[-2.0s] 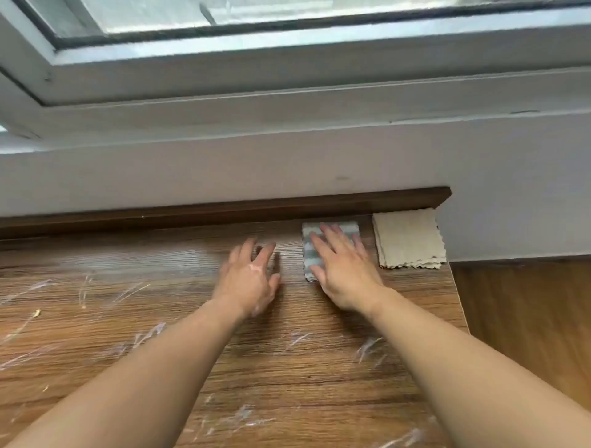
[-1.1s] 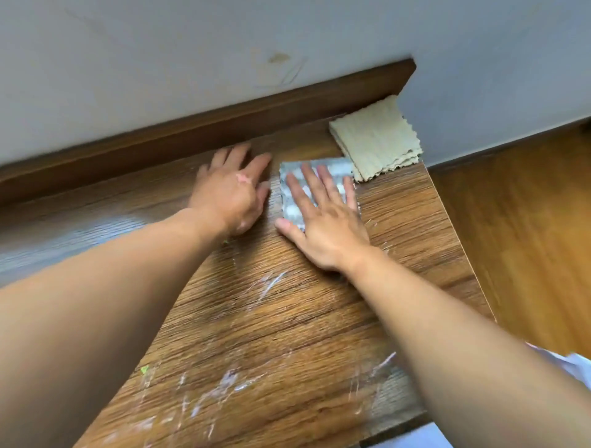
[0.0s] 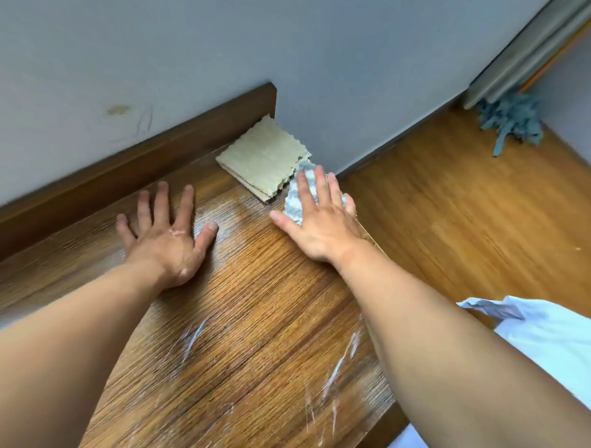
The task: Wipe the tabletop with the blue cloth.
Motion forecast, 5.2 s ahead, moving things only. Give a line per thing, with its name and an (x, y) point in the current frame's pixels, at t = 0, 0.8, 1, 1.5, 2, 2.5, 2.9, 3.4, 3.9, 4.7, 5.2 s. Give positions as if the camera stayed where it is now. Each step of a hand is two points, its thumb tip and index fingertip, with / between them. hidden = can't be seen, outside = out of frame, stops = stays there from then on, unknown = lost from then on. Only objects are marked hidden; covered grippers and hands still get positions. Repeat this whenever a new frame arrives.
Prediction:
blue and white striped cloth: (312, 196) (308, 406) (400, 319) (289, 446) (305, 257) (235, 262) outside (193, 330) (174, 416) outside outside
left hand: (214, 220)/(188, 187) (216, 222)/(189, 188) (218, 222)/(190, 187) (217, 224)/(191, 188) (184, 241)/(164, 212) outside outside outside outside outside outside
right hand: (275, 210)/(303, 171) outside/(277, 381) (361, 346)/(376, 286) outside/(275, 406) (261, 294)/(278, 233) (201, 312)/(206, 248) outside (149, 402)/(173, 306) outside/(138, 391) outside outside

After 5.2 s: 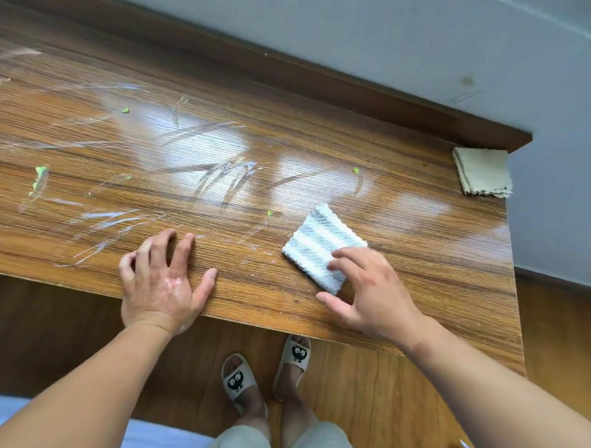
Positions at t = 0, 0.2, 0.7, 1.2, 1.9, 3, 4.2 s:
blue and white striped cloth: (324, 248) (324, 246) (295, 296) (297, 311) (357, 159) (273, 300) (289, 257)
left hand: (209, 269)/(183, 239) (209, 269)/(182, 238) (211, 268)/(184, 238) (214, 262)/(186, 239) (228, 252)/(184, 237) (200, 263)/(185, 240) (163, 268)/(149, 239)
right hand: (321, 288)/(331, 266) (296, 267)/(307, 222) (276, 311)/(289, 260) (260, 348)/(277, 289) (330, 181)/(337, 152) (260, 332)/(241, 292) (267, 264)/(280, 228)

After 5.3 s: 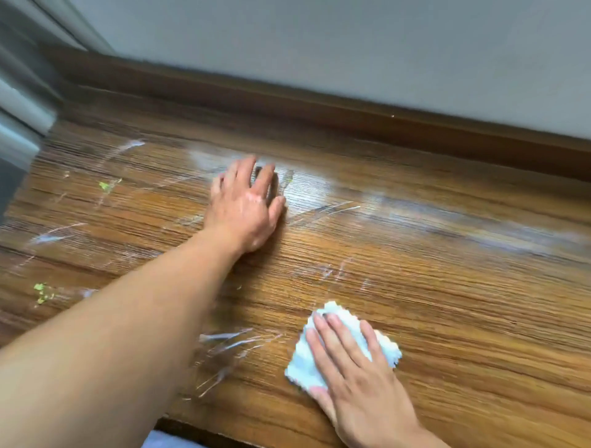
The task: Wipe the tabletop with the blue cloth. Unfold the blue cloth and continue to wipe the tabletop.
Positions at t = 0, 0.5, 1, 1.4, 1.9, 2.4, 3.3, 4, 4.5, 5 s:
blue and white striped cloth: (340, 353) (316, 284) (386, 201) (325, 246) (302, 286) (286, 246) (341, 297) (378, 333) (388, 388) outside
left hand: (282, 193)/(269, 165) (271, 158)/(272, 131) (272, 162)/(273, 131) (277, 161)/(278, 131) (277, 179)/(278, 129) (260, 182)/(275, 129) (321, 218)/(328, 219) (346, 312)/(345, 316) (339, 355)/(364, 293) (385, 446)/(399, 426)
right hand: (320, 380)/(320, 324) (278, 289)/(314, 253) (348, 200)/(386, 178) (295, 244)/(320, 206) (283, 303)/(289, 264) (260, 276)/(262, 236) (364, 281)/(342, 257) (406, 330)/(412, 301) (420, 395)/(424, 398) outside

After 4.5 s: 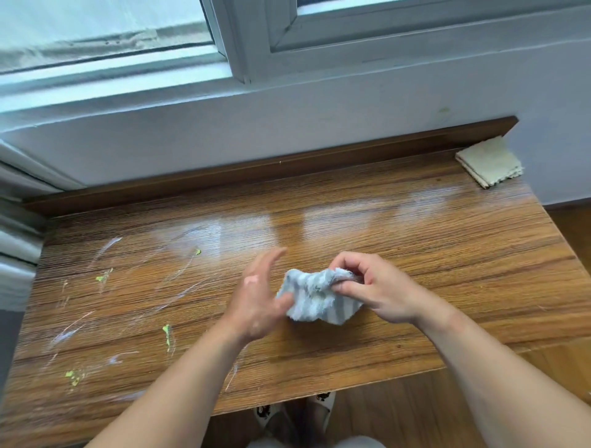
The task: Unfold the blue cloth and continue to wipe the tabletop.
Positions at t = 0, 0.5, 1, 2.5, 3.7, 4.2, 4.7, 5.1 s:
blue and white striped cloth: (319, 296) (345, 302) (347, 307) (273, 326) (253, 358) (240, 303) (224, 382) (247, 277)
left hand: (292, 296)/(294, 258) (316, 310)/(316, 295) (317, 334)/(312, 320) (271, 384)/(273, 327) (252, 364)/(247, 329) (236, 312)/(236, 281) (224, 393)/(223, 354) (243, 286)/(232, 259)
right hand: (330, 287)/(328, 283) (373, 282)/(374, 277) (370, 331)/(373, 322) (262, 363)/(283, 326) (254, 361)/(266, 325) (236, 311)/(253, 278) (221, 384)/(240, 345) (243, 281)/(269, 257)

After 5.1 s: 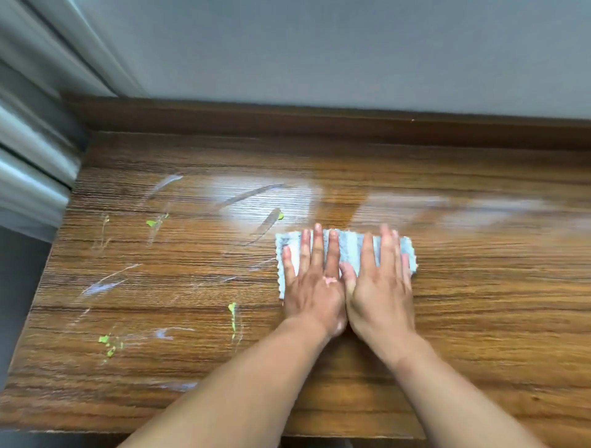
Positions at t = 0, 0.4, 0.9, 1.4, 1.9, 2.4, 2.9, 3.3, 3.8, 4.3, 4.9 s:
blue and white striped cloth: (344, 263) (300, 199) (266, 308) (266, 205) (237, 366) (204, 397) (293, 387) (157, 379) (162, 389) (210, 274) (171, 294)
left hand: (339, 273)/(327, 235) (335, 250)/(297, 221) (305, 362)/(285, 346) (306, 264)/(279, 226) outside/(251, 442) (113, 446)/outside (101, 411)/(124, 428) (26, 420)/(66, 426) (141, 398)/(146, 360) (45, 293)/(33, 281) (62, 229)/(73, 217)
right hand: (346, 269)/(372, 243) (289, 194)/(303, 161) (260, 307)/(247, 268) (245, 206)/(259, 168) (219, 361)/(223, 300) (163, 397)/(198, 332) (254, 427)/(279, 363) (111, 427)/(135, 363) (156, 335)/(176, 334) (168, 296)/(199, 251) (135, 324)/(156, 277)

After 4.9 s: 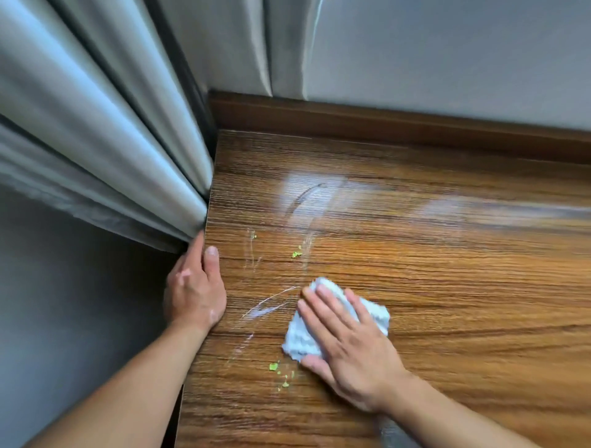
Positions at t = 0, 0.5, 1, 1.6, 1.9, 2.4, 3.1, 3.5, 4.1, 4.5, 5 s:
blue and white striped cloth: (332, 321) (303, 235) (299, 190) (299, 221) (248, 196) (253, 199) (261, 443) (254, 308) (360, 294) (234, 445) (203, 434)
left hand: (207, 245)/(205, 228) (207, 246)/(206, 230) (207, 245)/(205, 227) (208, 245)/(206, 227) (203, 245)/(204, 228) (200, 246)/(205, 226) (206, 251)/(206, 227) (200, 271)/(203, 243) (199, 269)/(201, 242) (202, 270)/(205, 244) (202, 269)/(205, 245)
right hand: (304, 352)/(307, 299) (274, 266)/(281, 222) (272, 196)/(278, 166) (277, 232)/(281, 197) (240, 232)/(226, 198) (242, 212)/(229, 183) outside/(233, 416) (245, 341)/(227, 305) (349, 316)/(340, 276) outside/(229, 407) outside/(178, 408)

